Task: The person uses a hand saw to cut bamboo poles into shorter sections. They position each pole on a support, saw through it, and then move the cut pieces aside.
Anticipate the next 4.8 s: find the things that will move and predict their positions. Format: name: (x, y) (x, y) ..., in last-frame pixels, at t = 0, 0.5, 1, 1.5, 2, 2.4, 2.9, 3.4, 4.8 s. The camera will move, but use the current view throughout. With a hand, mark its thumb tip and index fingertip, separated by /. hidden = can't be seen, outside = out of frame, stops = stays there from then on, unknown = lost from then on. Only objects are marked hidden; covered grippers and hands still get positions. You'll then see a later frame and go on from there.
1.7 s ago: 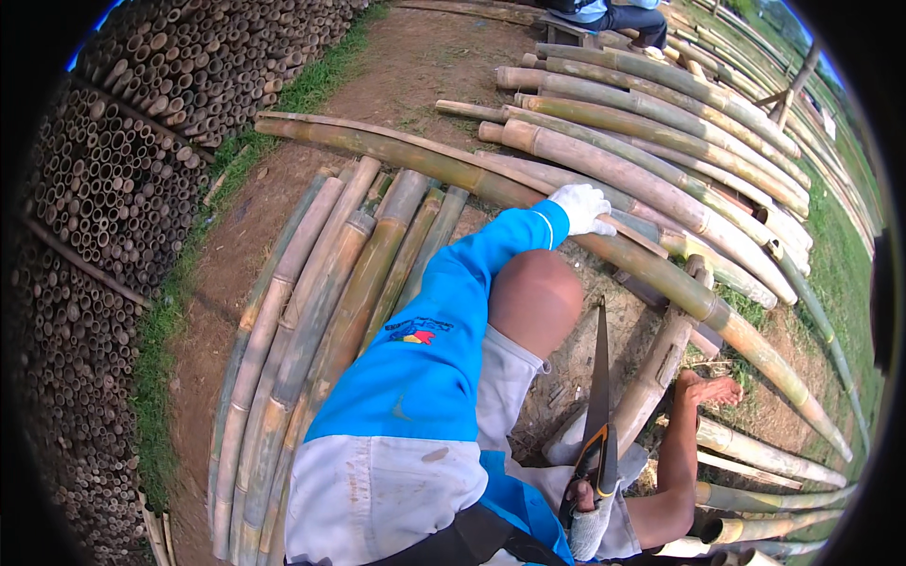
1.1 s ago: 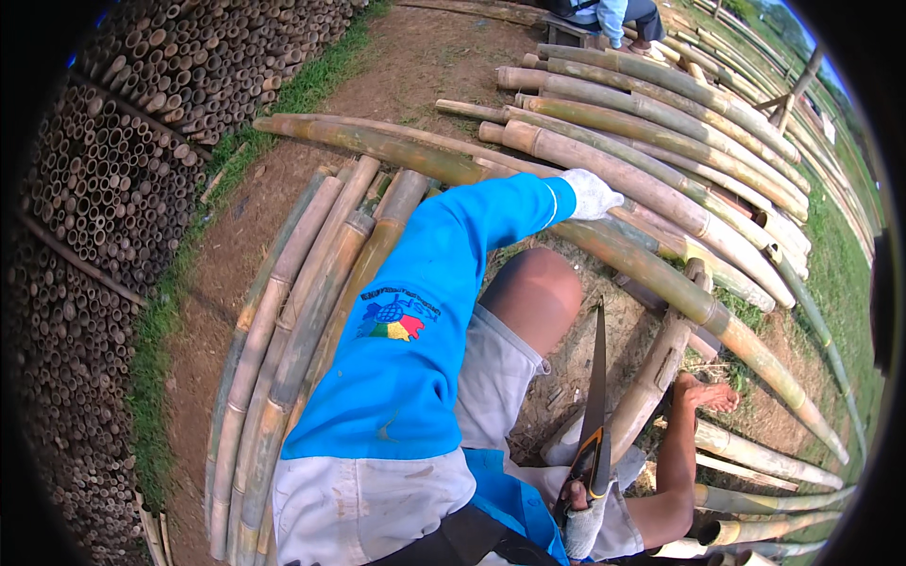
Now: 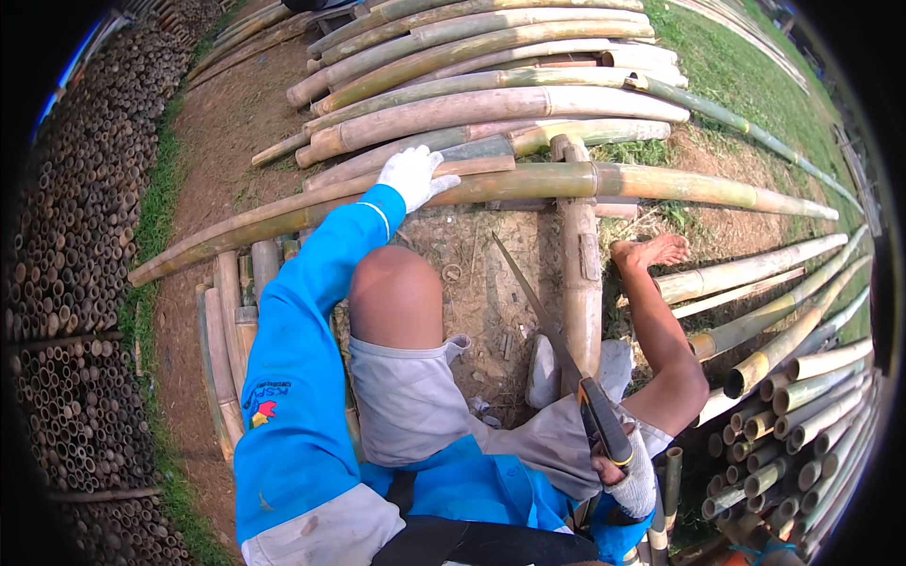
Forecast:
hand saw with yellow and black handle: (563, 357) (562, 240) (528, 235) (543, 234) (528, 218) (526, 223) (522, 202) (522, 210) (540, 276)
thin bamboo measuring stick: (311, 200) (319, 197) (319, 198) (298, 202) (316, 199) (322, 197) (339, 178) (322, 177) (322, 177)
green-brown bamboo pole: (467, 187) (467, 187) (467, 187) (467, 187) (467, 187) (467, 187) (467, 187) (475, 181) (491, 181)
left hand: (457, 181)/(436, 160) (460, 178)/(440, 161) (461, 181)/(440, 162) (475, 179)/(451, 162) (466, 181)/(445, 162) (464, 179)/(443, 161) (460, 162)/(450, 153) (477, 207)/(468, 163) (483, 205)/(471, 172)
right hand: (592, 460)/(603, 437) (566, 351)/(579, 330) (518, 322)/(534, 306) (549, 305)/(562, 288) (529, 303)/(542, 278) (521, 318)/(541, 286) (514, 293)/(533, 261) (514, 299)/(543, 257) (543, 365)/(559, 333)

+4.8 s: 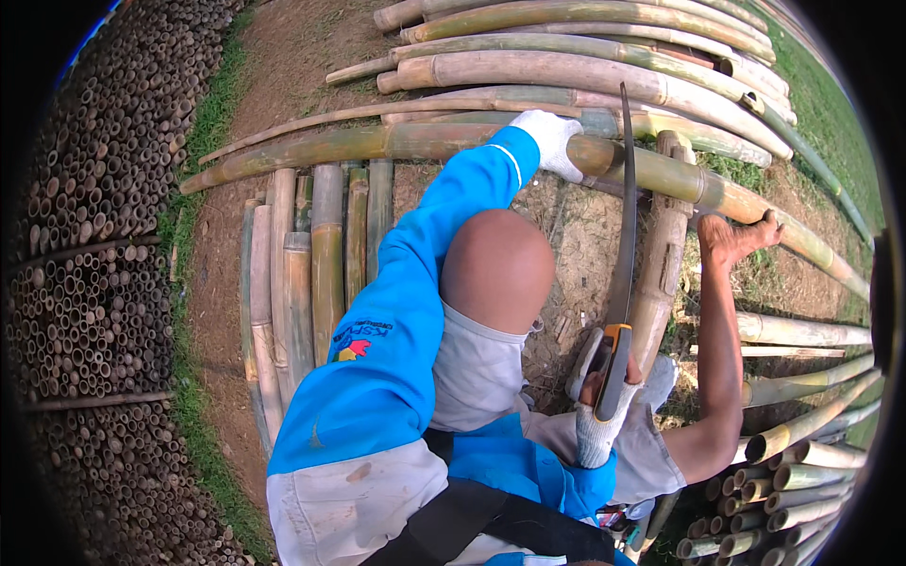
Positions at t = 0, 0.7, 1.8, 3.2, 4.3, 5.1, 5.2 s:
hand saw with yellow and black handle: (623, 276) (616, 306) (618, 234) (609, 306) (611, 269) (615, 310) (622, 267)
right hand: (599, 367)/(625, 341) (575, 415)/(607, 392) (580, 334)/(618, 302) (566, 413)/(607, 388) (574, 356)/(612, 324) (573, 421)/(608, 397) (589, 360)/(624, 333)

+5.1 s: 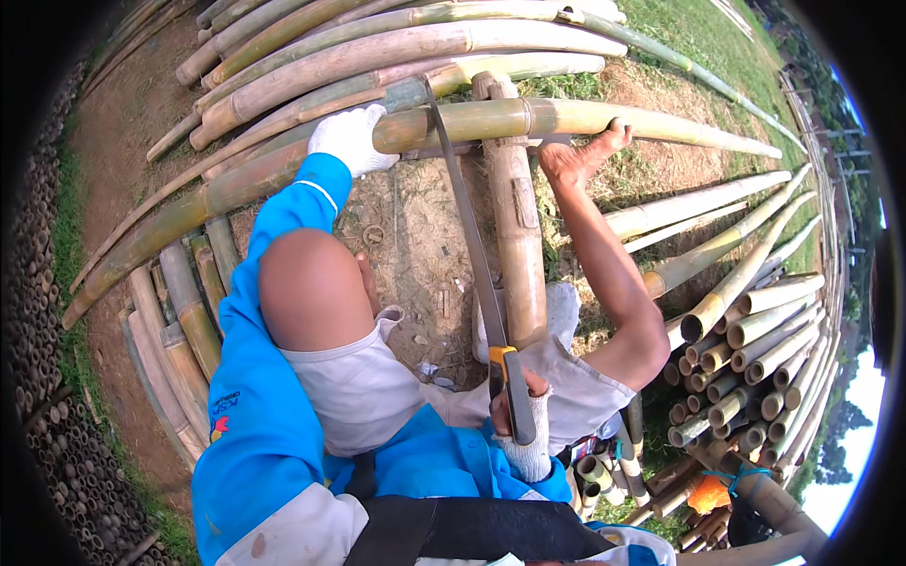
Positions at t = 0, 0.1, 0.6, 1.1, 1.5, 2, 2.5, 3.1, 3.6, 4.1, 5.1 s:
hand saw with yellow and black handle: (478, 262) (466, 218) (472, 251) (461, 208) (439, 112) (457, 187) (466, 265) (467, 247) (455, 183) (433, 106) (469, 257)
right hand: (488, 383)/(510, 347) (474, 321)/(496, 280) (483, 397)/(511, 357) (469, 323)/(488, 277) (444, 194)/(460, 156) (475, 295)/(489, 259) (480, 389)/(496, 351) (482, 384)/(507, 345) (466, 298)/(479, 258) (442, 194)/(459, 160) (480, 365)/(504, 326)

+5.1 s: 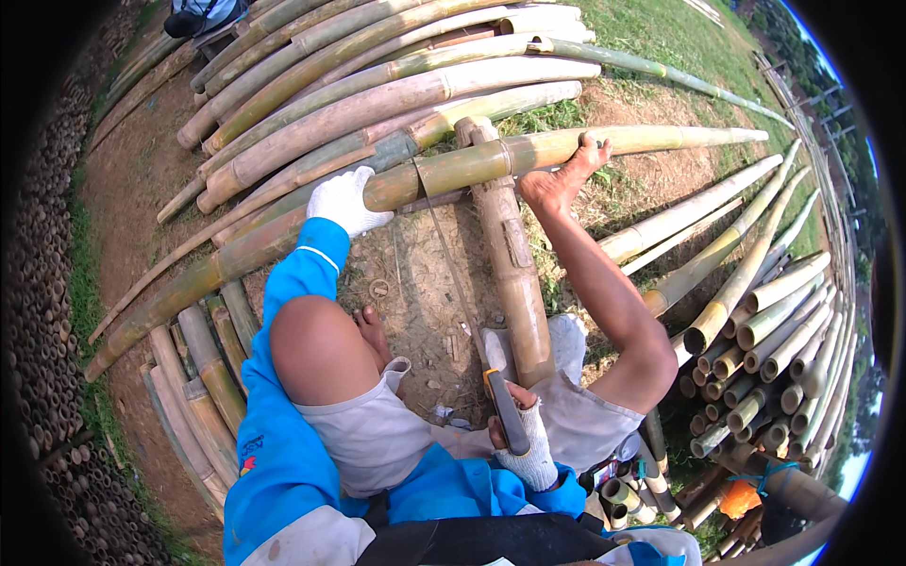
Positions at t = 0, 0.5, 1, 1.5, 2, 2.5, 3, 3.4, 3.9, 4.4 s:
hand saw with yellow and black handle: (467, 308) (456, 286) (427, 194) (423, 183) (451, 264) (470, 314) (439, 251) (427, 223) (452, 286) (463, 309)
green-brown bamboo pole: (385, 190) (384, 190) (384, 188) (384, 187) (385, 187) (384, 188) (380, 189) (396, 179) (399, 183) (404, 181)
left hand: (389, 216)/(369, 177) (387, 214)/(370, 174) (391, 216)/(371, 174) (389, 212)/(369, 174) (390, 215)/(370, 174) (389, 217)/(368, 176) (373, 223)/(362, 171) (399, 211)/(386, 179) (400, 211)/(388, 176) (406, 212)/(397, 178)
right hand: (488, 409)/(505, 371) (474, 388)/(489, 347) (443, 278)/(456, 242) (439, 276)/(451, 234) (473, 372)/(480, 329) (498, 425)/(508, 381) (442, 341)/(457, 292) (427, 294)/(442, 251) (465, 382)/(477, 334) (481, 411)/(494, 370)

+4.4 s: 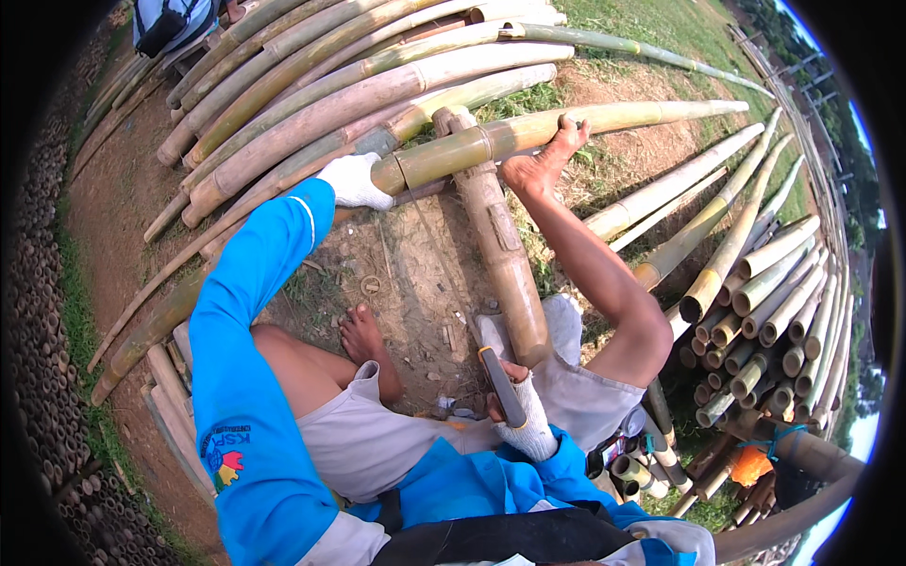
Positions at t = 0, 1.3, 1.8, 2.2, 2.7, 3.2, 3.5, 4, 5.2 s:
hand saw with yellow and black handle: (456, 297) (457, 298) (430, 243) (422, 217) (445, 279) (451, 290) (438, 259) (441, 269) (455, 298)
green-brown bamboo pole: (386, 175) (385, 175) (385, 175) (385, 173) (384, 174) (380, 170) (382, 171) (385, 173) (268, 253)
left hand: (390, 206)/(379, 173) (389, 206)/(377, 172) (389, 206)/(376, 163) (389, 205)/(377, 171) (387, 202)/(376, 167) (384, 198)/(373, 164) (386, 199)/(373, 167) (387, 196)/(372, 168) (395, 251)/(390, 217)
right hand: (483, 397)/(492, 355) (480, 405)/(494, 359) (452, 337)/(460, 295) (447, 307)/(451, 263) (473, 389)/(484, 340) (474, 403)/(483, 360) (467, 392)/(476, 339) (458, 372)/(466, 323) (470, 407)/(479, 372)

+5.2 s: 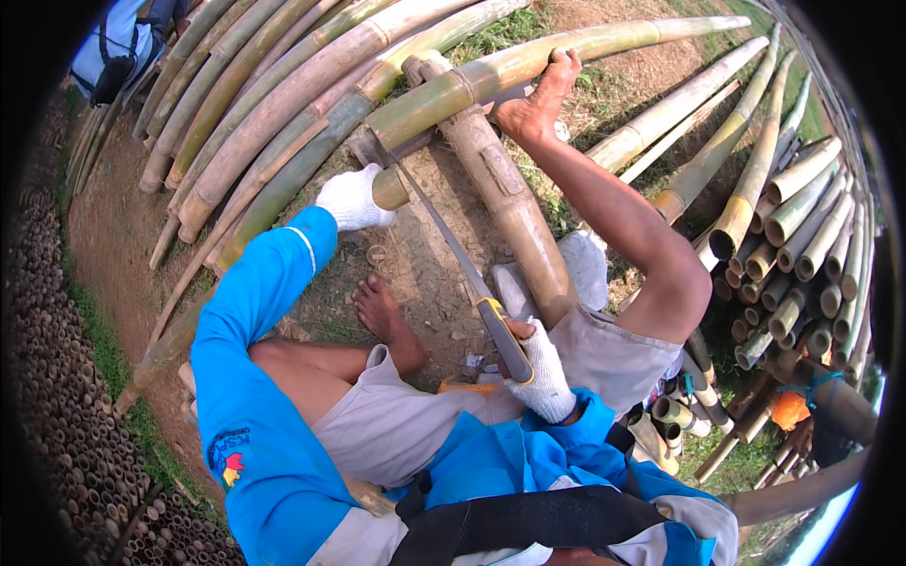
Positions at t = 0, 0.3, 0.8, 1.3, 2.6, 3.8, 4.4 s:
hand saw with yellow and black handle: (460, 258) (446, 249) (440, 288) (440, 288) (440, 288) hidden hidden
green-brown bamboo pole: (262, 252) (239, 287) (217, 315) (213, 309) (262, 282) (304, 432) (314, 501)
left hand: (391, 217)/(379, 182) (387, 237)/(381, 195) (395, 260)/(393, 213) (410, 270)/(414, 251) (193, 337)/(198, 293) (286, 509)/(285, 481) (374, 565)/(370, 540)
right hand: (495, 368)/(500, 330) (484, 360)/(475, 324) (421, 226)/(433, 212) (413, 225)/(392, 225) (614, 159)/(583, 151) (357, 98)/(368, 100) (166, 335)/(169, 309)

